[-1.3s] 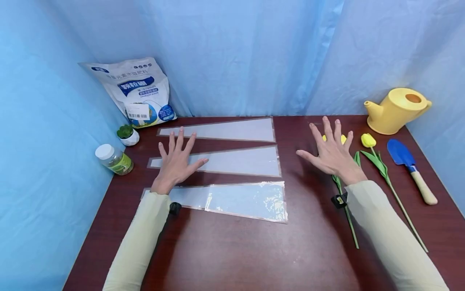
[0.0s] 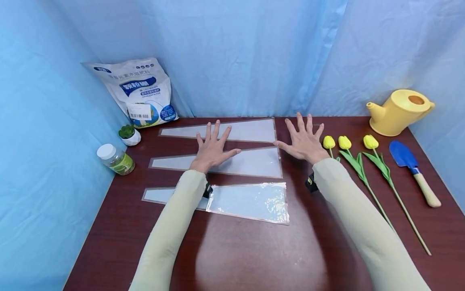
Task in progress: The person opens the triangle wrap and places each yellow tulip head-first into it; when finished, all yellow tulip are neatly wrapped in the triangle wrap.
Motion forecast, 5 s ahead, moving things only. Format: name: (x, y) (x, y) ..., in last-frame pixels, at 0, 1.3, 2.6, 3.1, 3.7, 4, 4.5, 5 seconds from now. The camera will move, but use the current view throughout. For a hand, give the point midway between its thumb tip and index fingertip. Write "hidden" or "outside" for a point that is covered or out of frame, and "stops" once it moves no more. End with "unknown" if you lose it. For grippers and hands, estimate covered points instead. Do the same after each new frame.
right hand: (285, 130) (286, 133) (276, 133) (274, 121) (275, 116) (272, 117) (268, 119) (264, 122)

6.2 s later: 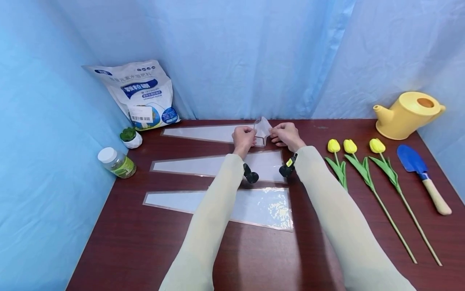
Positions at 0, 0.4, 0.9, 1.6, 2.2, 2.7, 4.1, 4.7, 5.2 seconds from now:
yellow tulip with green stem: (346, 185) (346, 185) (346, 185) (346, 185) (346, 185) (346, 185) (348, 191) (352, 188) (361, 182)
right hand: (273, 130) (273, 126) (290, 128) (340, 162) (355, 191) (350, 202) (353, 206) (350, 198) (354, 193)

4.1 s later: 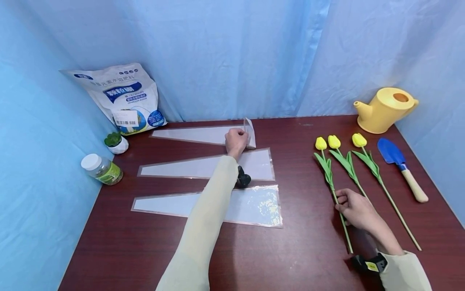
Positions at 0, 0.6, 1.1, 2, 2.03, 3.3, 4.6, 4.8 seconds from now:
yellow tulip with green stem: (332, 185) (336, 182) (344, 177) (356, 171) (356, 171) (354, 145) (331, 123) (326, 121)
right hand: (338, 199) (335, 192) (338, 187) (342, 174) (342, 174) (339, 144) (316, 123) (310, 122)

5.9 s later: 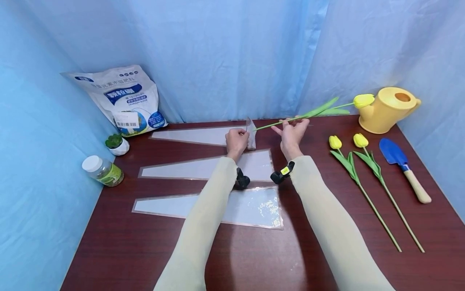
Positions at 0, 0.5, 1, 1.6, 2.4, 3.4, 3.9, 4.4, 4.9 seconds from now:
yellow tulip with green stem: (305, 116) (302, 115) (300, 115) (300, 115) (284, 122) (271, 127) (265, 129) (263, 130) (259, 131)
left hand: (252, 133) (257, 128) (256, 128) (257, 127) (259, 126) stops

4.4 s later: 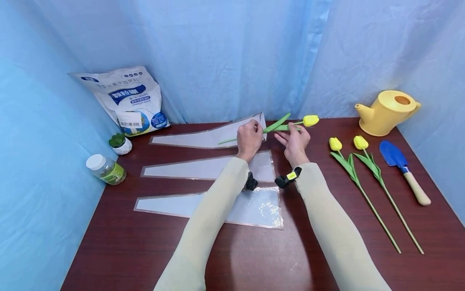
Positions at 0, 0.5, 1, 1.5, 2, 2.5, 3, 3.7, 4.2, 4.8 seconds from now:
clear triangular flower sleeve: (218, 137) (218, 138) (219, 137) (219, 137) (220, 136) (221, 135) (226, 136) (230, 135) (232, 132) (234, 132)
yellow tulip with green stem: (264, 131) (260, 132) (256, 133) (254, 133) (248, 134) (244, 135) (249, 135) (250, 134) (253, 133) (256, 132)
left hand: (263, 126) (263, 125) (264, 125) (263, 124) (267, 123) (271, 123) (262, 121) (242, 133) stops
right hand: (292, 125) (286, 124) (286, 125) (288, 124) (281, 124) (277, 125) (283, 126) (288, 125) (291, 126) (293, 125)

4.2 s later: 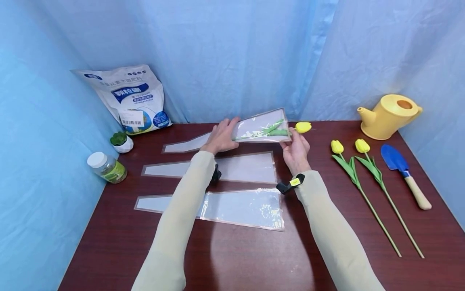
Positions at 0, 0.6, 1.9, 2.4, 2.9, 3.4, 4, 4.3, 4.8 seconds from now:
clear triangular flower sleeve: (234, 133) (236, 132) (232, 135) (233, 134) (231, 135) (221, 136) stops
yellow tulip with green stem: (255, 134) (258, 133) (244, 136) (236, 139) (226, 140) (216, 139) stops
left hand: (242, 131) (244, 131) (244, 134) (244, 132) (243, 132) (234, 132) (232, 134) (232, 135) (231, 130)
right hand: (293, 127) (296, 127) (294, 123) (294, 124) (285, 125) (277, 136) (274, 141) (275, 141) (281, 139)

